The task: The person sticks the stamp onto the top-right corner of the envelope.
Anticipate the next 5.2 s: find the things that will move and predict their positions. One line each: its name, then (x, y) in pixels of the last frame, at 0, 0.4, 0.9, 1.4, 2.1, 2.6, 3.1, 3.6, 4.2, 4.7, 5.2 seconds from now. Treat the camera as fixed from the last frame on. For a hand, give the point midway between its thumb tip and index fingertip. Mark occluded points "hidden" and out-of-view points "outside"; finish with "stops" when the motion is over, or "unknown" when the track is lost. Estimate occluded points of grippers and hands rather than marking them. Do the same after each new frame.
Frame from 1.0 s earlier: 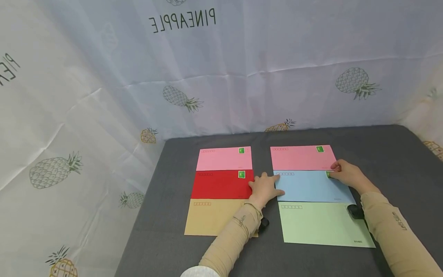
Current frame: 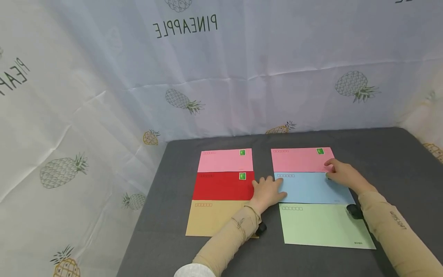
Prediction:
green postage stamp: hidden (262, 204) (262, 204) (262, 204) (262, 204) (263, 205) (261, 208) (253, 203) (245, 207) stops
left hand: (286, 189) (274, 183) (254, 187) (234, 201) (215, 215) stops
right hand: (329, 171) (316, 169) (296, 173) (273, 191) (264, 204) (266, 206) (263, 209) (255, 203) (247, 208) stops

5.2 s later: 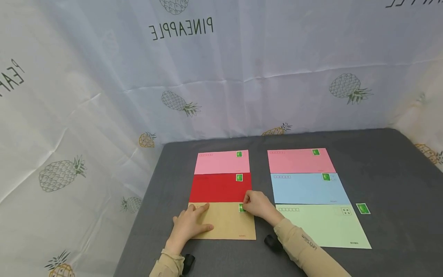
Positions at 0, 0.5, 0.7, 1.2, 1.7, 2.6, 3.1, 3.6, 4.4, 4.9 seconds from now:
left hand: (210, 219) (210, 219) (210, 219) (210, 219) (210, 219) (224, 205) (248, 196) (277, 200) (300, 219) (298, 223)
right hand: (245, 208) (244, 209) (244, 210) (243, 211) (243, 211) (255, 192) (282, 188) (313, 188) (367, 197) (373, 203)

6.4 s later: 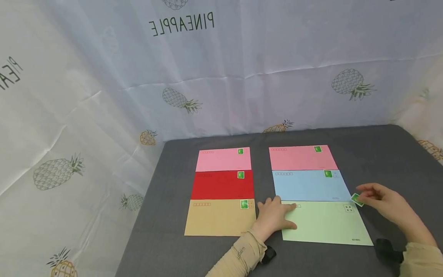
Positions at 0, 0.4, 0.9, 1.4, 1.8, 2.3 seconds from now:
green postage stamp: (358, 199) (344, 206) (337, 201) (338, 205) stops
right hand: (361, 196) (343, 201) (339, 204) (341, 208) stops

